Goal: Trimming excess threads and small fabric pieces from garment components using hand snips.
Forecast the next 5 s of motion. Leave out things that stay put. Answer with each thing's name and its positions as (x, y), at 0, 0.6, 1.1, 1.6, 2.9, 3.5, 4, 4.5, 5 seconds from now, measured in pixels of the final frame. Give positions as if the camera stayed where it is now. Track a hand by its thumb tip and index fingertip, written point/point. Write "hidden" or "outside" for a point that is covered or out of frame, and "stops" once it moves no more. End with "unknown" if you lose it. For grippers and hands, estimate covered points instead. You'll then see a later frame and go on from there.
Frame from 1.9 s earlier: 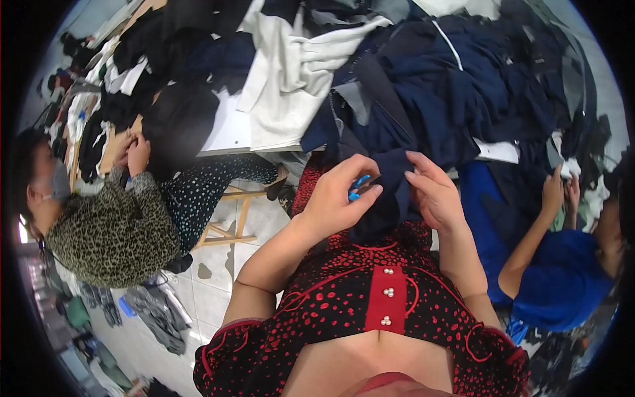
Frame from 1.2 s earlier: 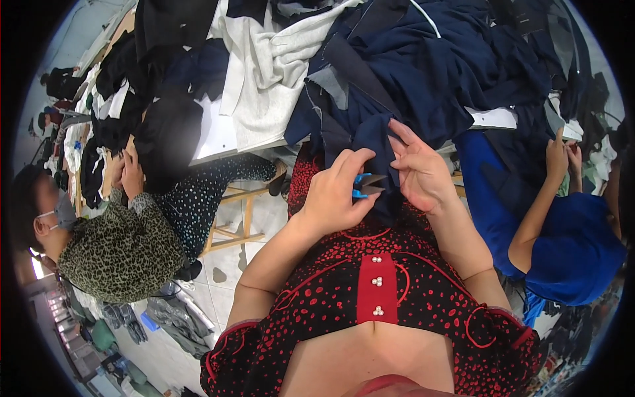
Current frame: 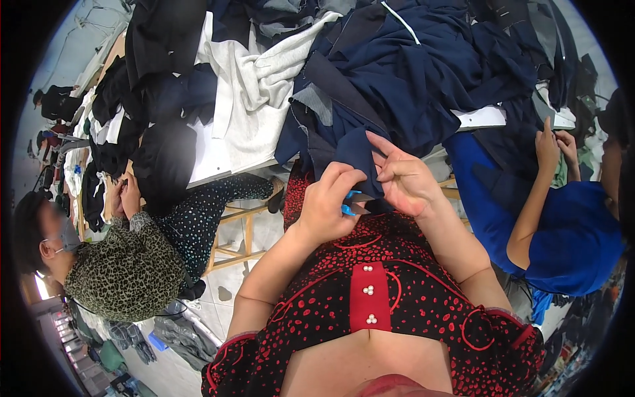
blue-handled thread snips: (354, 203) (334, 188) (347, 204) (304, 178) (320, 179) (334, 225) (351, 170) (350, 175) hidden
navy trousers with gray waistband: (337, 129) (341, 137) (339, 139) (336, 139) (336, 140) (336, 140) (337, 137) (362, 139) (274, 183)
left hand: (358, 199)/(362, 181) (352, 194)/(354, 189) (355, 193)/(358, 186) (324, 177)/(324, 172) (344, 186)/(341, 187) (356, 236)/(364, 230) (367, 186)/(370, 183) (363, 167)/(362, 166) (101, 230)/(100, 199)
right hand: (383, 178)/(362, 135) (384, 187)/(362, 138) (383, 185)/(361, 143) (382, 190)/(359, 149) (363, 205)/(367, 202) (375, 175)/(366, 171) (395, 178)/(387, 173) (385, 185)/(382, 177) (384, 190)/(384, 148)

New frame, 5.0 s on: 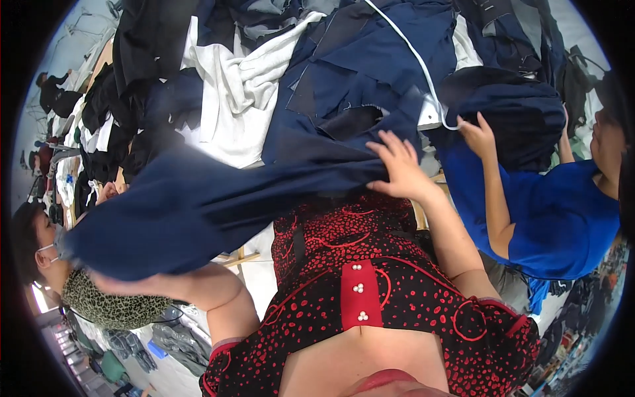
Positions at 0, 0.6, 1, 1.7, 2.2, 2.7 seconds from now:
blue-handled thread snips: hidden hidden hidden (325, 183) (338, 163) (358, 175)
navy trousers with gray waistband: (263, 184) (240, 206) (184, 127) (284, 131) (285, 132) (289, 133)
left hand: (96, 237)/(94, 207) (126, 201)/(124, 199) (167, 201)/(165, 202) (340, 171)/(339, 166) (360, 170)/(369, 159) (372, 185)/(371, 194)
right hand: (373, 186)/(371, 144) (325, 103)/(299, 86) outside (350, 191)/(347, 178) (406, 189)/(386, 175) (402, 201)/(392, 192)

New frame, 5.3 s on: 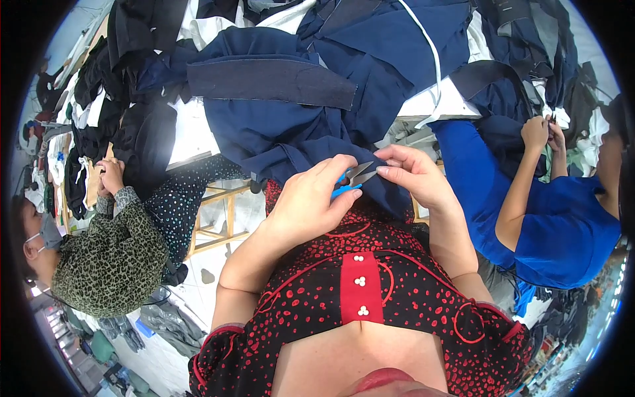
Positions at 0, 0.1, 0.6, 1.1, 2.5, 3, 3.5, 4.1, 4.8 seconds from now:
left hand: (355, 193)/(354, 167) (356, 194)/(355, 167) (361, 190)/(357, 164) (362, 194)/(361, 166) (361, 195)/(361, 171) stops
right hand: (378, 172)/(369, 161) (378, 171)/(369, 161) (379, 169)/(372, 162) (382, 172)/(377, 168) (383, 176)/(377, 172) (382, 174)/(380, 170) (381, 175)/(379, 171) (383, 177)/(380, 175) (383, 181)/(380, 178)

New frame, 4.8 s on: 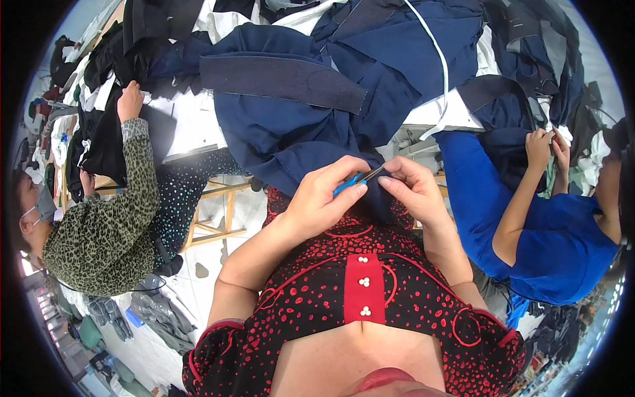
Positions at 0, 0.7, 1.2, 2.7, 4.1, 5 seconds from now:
blue-handled thread snips: (357, 181) (341, 166) (354, 152) (330, 157) (326, 169) (337, 178)
left hand: (363, 190)/(366, 173) (357, 178)/(357, 151) (364, 180)/(362, 175) (344, 175)/(349, 166) (332, 182)/(330, 155) (343, 189)/(339, 167)
right hand: (382, 182)/(379, 179) (378, 179)/(374, 174) (387, 185)/(384, 179) (371, 181)/(350, 131) (362, 168)/(354, 162) unknown

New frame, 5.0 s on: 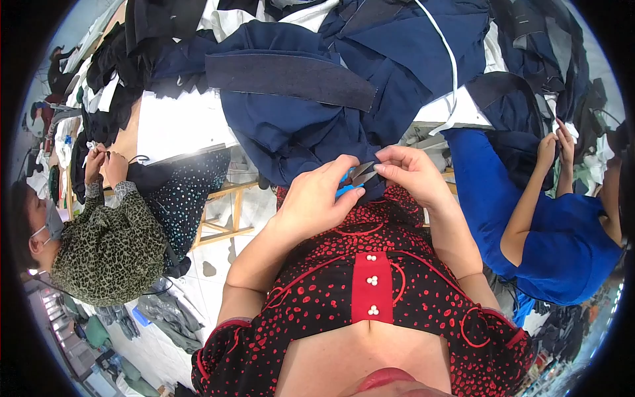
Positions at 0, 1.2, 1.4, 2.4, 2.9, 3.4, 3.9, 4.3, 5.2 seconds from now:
blue-handled thread snips: (353, 180) (352, 178) (355, 178) (346, 152) (348, 180) (331, 114) (346, 181) (344, 169) (342, 146)
navy trousers with gray waistband: hidden (299, 113) (299, 112) (297, 112) (299, 109) (297, 105) (287, 98) (296, 103) (301, 113)
left hand: (360, 191)/(355, 168) (357, 189)/(348, 167) (360, 189)/(351, 167) (361, 168)/(364, 160) (364, 187)/(365, 177) (346, 137)/(363, 107) (349, 186)/(356, 174) (359, 164)/(359, 156) (365, 157)/(354, 152)

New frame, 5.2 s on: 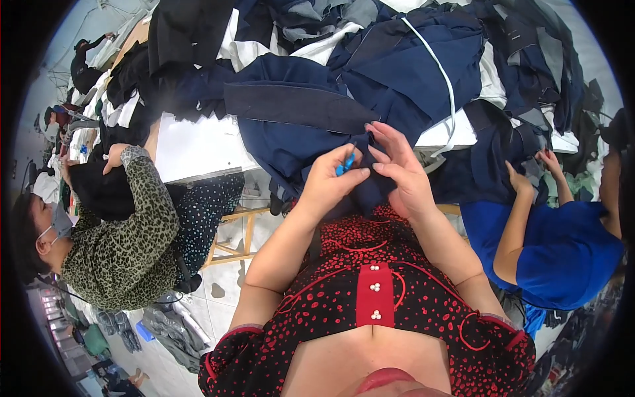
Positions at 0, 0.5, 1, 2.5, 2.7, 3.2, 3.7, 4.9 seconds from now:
blue-handled thread snips: (346, 164) (338, 170) (332, 173) (338, 170) (340, 176) (332, 164) (325, 178) (344, 191)
left hand: (367, 173)/(357, 168) (357, 175)/(355, 175) (351, 175)/(355, 172) (357, 172)/(351, 177) (361, 181)/(354, 184) (353, 170)/(346, 172) (334, 194)/(333, 157) (350, 206)/(344, 177)
right hand: (379, 166)/(376, 126) (378, 178)/(381, 177) (408, 142)/(411, 152) (371, 192)/(370, 191) (372, 198)/(369, 198) (368, 195)/(371, 197) (371, 177)/(369, 179) (372, 181)/(371, 179)

